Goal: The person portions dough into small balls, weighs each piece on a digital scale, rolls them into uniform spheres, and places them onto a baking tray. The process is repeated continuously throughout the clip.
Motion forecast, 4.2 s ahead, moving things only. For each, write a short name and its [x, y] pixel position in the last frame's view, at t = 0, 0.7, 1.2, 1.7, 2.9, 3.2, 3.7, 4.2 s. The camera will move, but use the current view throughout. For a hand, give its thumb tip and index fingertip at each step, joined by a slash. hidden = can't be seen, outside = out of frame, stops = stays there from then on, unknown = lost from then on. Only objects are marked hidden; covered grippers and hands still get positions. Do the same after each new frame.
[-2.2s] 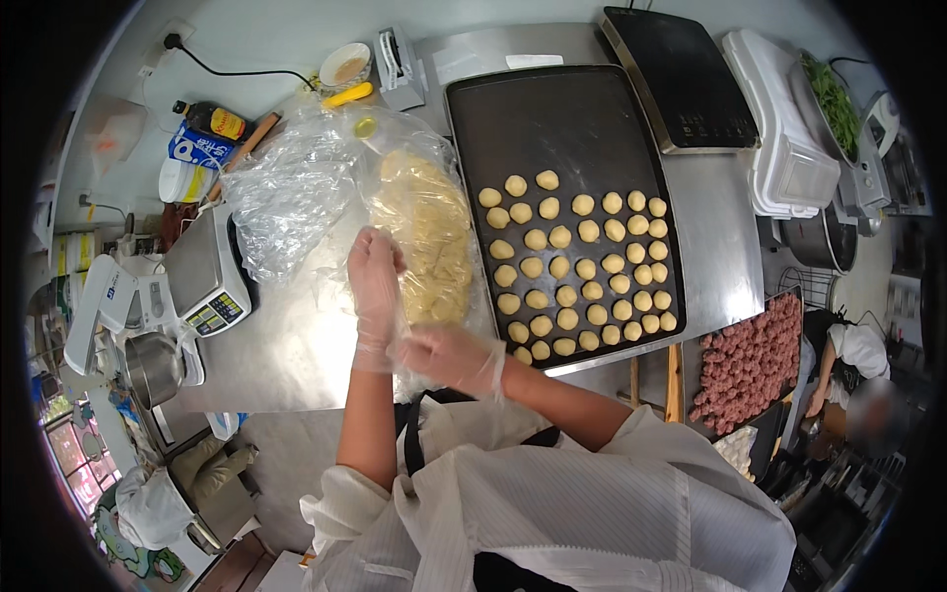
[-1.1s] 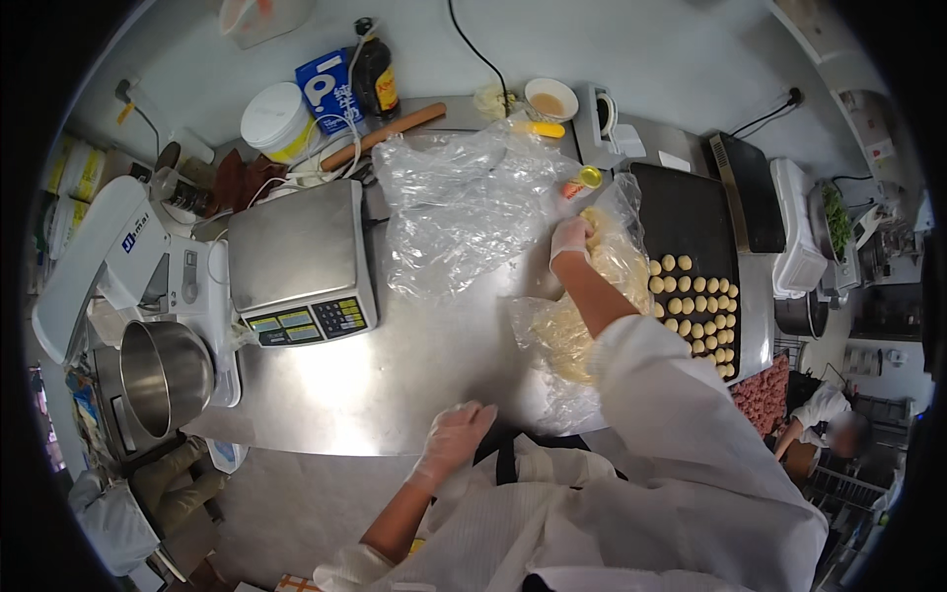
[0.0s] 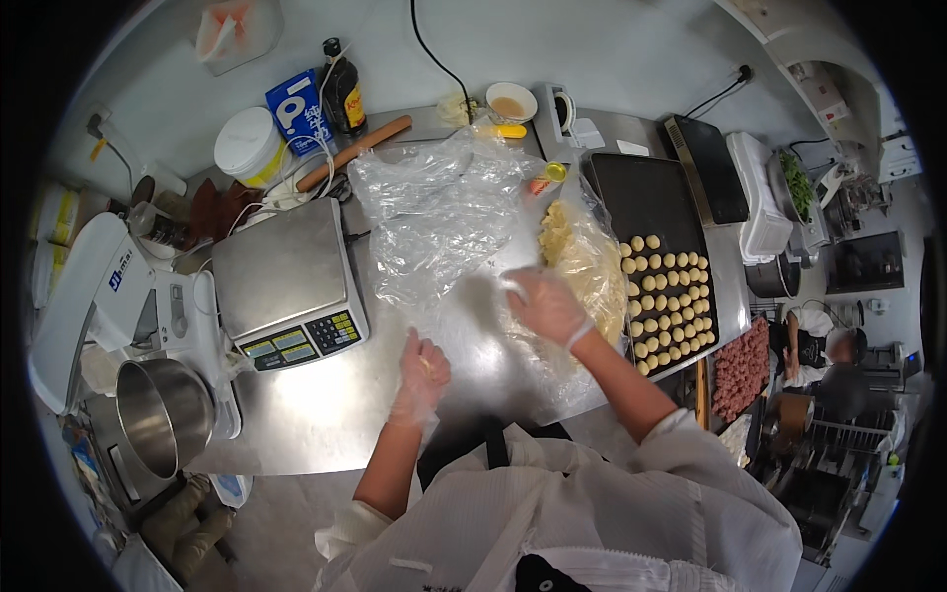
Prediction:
yellow dough portion: [428, 363] [263, 257] stops
small dough scrap: hidden hidden hidden hidden [380, 327] [371, 330] [348, 318] [264, 244]
yellow dough portion: hidden hidden [456, 370] [427, 417] [367, 356] [366, 363] [339, 356] [381, 388]
left hand: [409, 324]/[421, 349] [267, 381]/[282, 372] [435, 328]/[465, 340] [419, 385]/[430, 409] [372, 337]/[381, 335] [367, 345]/[376, 347] [334, 340]/[353, 341] [385, 366]/[396, 380]
right hand: [511, 289]/[510, 275] [549, 232]/[551, 232] [451, 379]/[442, 363] [558, 233]/[561, 229] [376, 340]/[372, 328] [358, 333]/[358, 323] [342, 329]/[341, 320] [283, 255]/[264, 241]

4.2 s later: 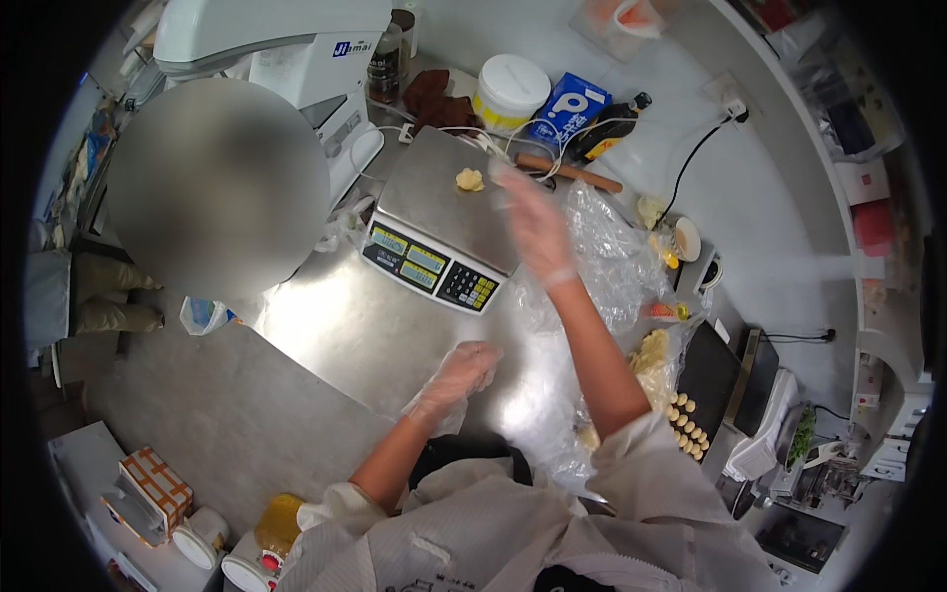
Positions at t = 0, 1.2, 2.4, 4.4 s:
yellow dough portion: [476, 363] [559, 411] [577, 380] [533, 426]
left hand: [498, 349]/[494, 366] [555, 380]/[562, 392] [592, 370]/[588, 379] [569, 434]/[545, 442]
right hand: [522, 204]/[518, 180] [591, 373]/[594, 352] [569, 383]/[570, 377] [562, 344]/[567, 325]

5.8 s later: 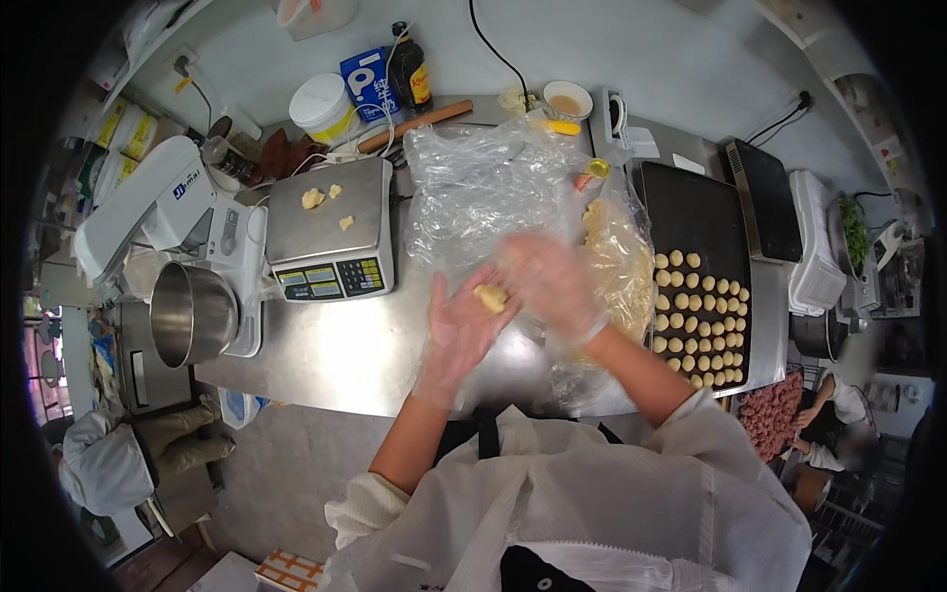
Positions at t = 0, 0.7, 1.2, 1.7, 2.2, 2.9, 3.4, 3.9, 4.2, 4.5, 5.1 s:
yellow dough portion: [312, 198] [312, 198] [312, 198] [312, 198] [312, 198] [312, 198] [312, 198] [312, 198] [314, 200] [343, 193] [406, 320]
yellow dough portion: [491, 297] [540, 310] [510, 311] [455, 347] [609, 407] [559, 290] [389, 313] [293, 242] [281, 235] stops
yellow dough portion: hidden hidden hidden hidden [572, 239] [390, 275] [356, 351] [301, 358] [295, 348] [285, 340] [332, 336]
left hand: [442, 266]/[495, 264] [518, 305]/[549, 272] [510, 329]/[511, 298] [441, 347]/[442, 338] [568, 250]/[574, 232] [386, 242]/[388, 258] [336, 318]/[359, 335] [291, 331]/[308, 352] [286, 322]/[300, 340] [281, 316]/[292, 334] [337, 324]/[342, 326]
right hand: [506, 273]/[500, 249] [573, 269]/[535, 269] [530, 307]/[505, 293] [465, 340]/[463, 340] [623, 404]/[617, 397] [560, 264]/[551, 266] [394, 282]/[375, 293] [281, 243]/[290, 237] [316, 197]/[317, 181] [343, 198]/[344, 194] [398, 316]/[399, 317]

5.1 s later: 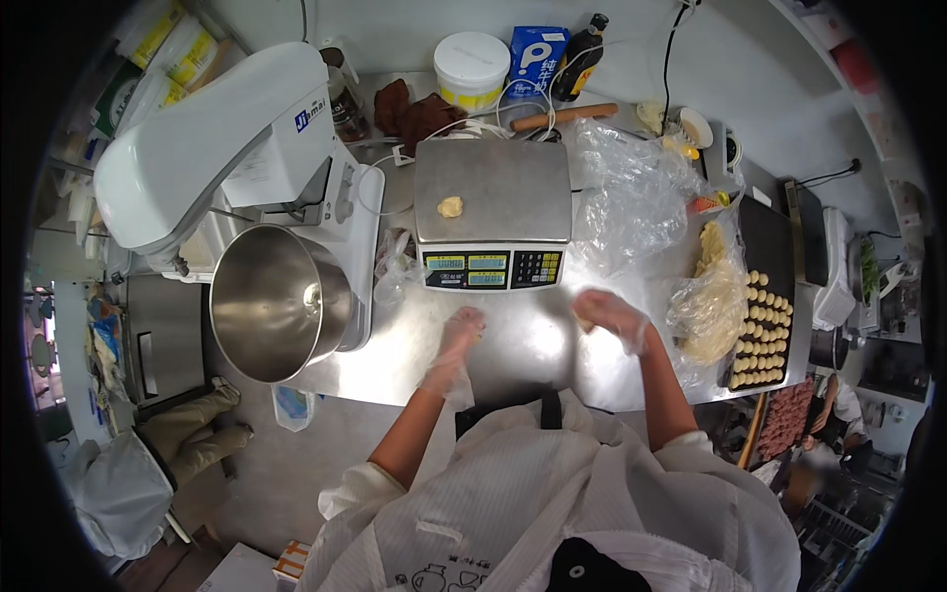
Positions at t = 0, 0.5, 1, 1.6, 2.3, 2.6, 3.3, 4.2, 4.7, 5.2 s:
yellow dough portion: [586, 318] [628, 329] [613, 312] [585, 341] [568, 359] [561, 367] [536, 346] [540, 405] [526, 413] [537, 404]
yellow dough portion: [468, 326] [422, 361] [425, 346] [448, 327] [685, 245] [684, 256] [609, 247] [672, 250] [605, 268] [545, 231]
left hand: [479, 313]/[480, 315] [450, 362]/[442, 342] [455, 347]/[449, 354] [445, 299]/[465, 318] [695, 259]/[696, 242] [698, 271]/[697, 252] [638, 223]/[641, 234] [691, 255]/[684, 252] [627, 233]/[628, 260] [566, 197]/[563, 196]
right hand: [581, 313]/[575, 314] [632, 328]/[635, 313] [604, 307]/[610, 293] [577, 346]/[572, 338] [530, 331]/[528, 318] [566, 378]/[557, 374] [536, 343]/[539, 334] [538, 415]/[526, 401] [537, 392]/[529, 394] [528, 407]/[527, 398]

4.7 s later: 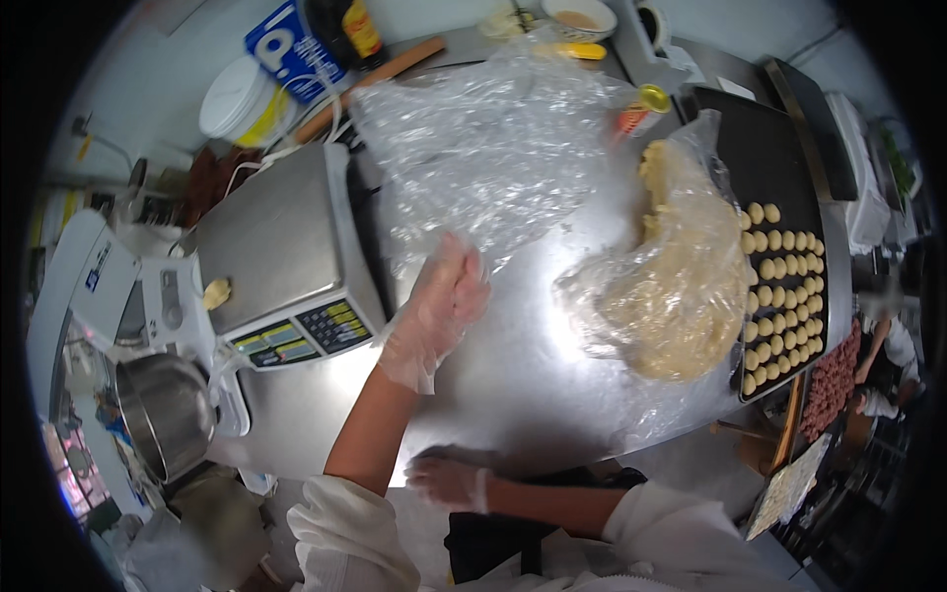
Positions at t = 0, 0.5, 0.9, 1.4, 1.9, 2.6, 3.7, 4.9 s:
yellow dough portion: [432, 477] [441, 466] [447, 448] [443, 461] [447, 462] [500, 360] [547, 384] [541, 407]
yellow dough portion: [218, 293] [218, 293] [218, 293] [218, 293] [218, 293] [333, 446] [343, 436] [342, 453]
yellow dough portion: [462, 281] [299, 285] [552, 229] [584, 213] [265, 279] stops
left hand: [450, 224]/[468, 269] [238, 256]/[256, 246] [566, 235]/[565, 226] [607, 215]/[599, 219] [181, 278]/[197, 241] [339, 447]/[330, 436] [361, 437]/[335, 414] [344, 444]/[335, 426]
right hand: [439, 452]/[423, 459] [426, 473]/[422, 464] [437, 455]/[427, 446] [419, 461]/[415, 456] [431, 470]/[422, 461] [496, 365]/[490, 339] [541, 378]/[538, 357] [526, 402]/[524, 390]

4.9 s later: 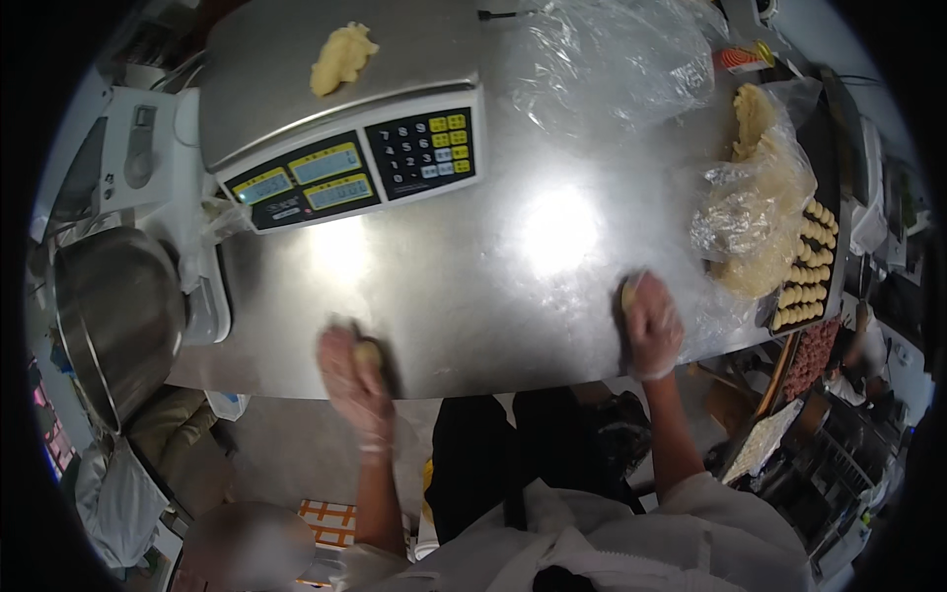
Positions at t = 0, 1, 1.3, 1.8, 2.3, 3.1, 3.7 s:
yellow dough portion: [635, 299] [580, 298] [627, 301] [591, 281] [570, 324] [590, 342] [640, 314]
yellow dough portion: [365, 357] [406, 303] [383, 325] [404, 289] [439, 329] [415, 370] [381, 355]
left hand: [372, 344]/[358, 319] [419, 304]/[406, 271] [403, 321]/[380, 287] [444, 305]/[418, 257] [459, 324]/[460, 300] [423, 356]/[421, 347] [396, 342]/[380, 330]
right hand: [615, 293]/[621, 277] [589, 286]/[596, 262] [611, 276]/[614, 259] [565, 270]/[570, 252] [555, 305]/[560, 298] [592, 325]/[581, 315] [628, 301]/[629, 296]

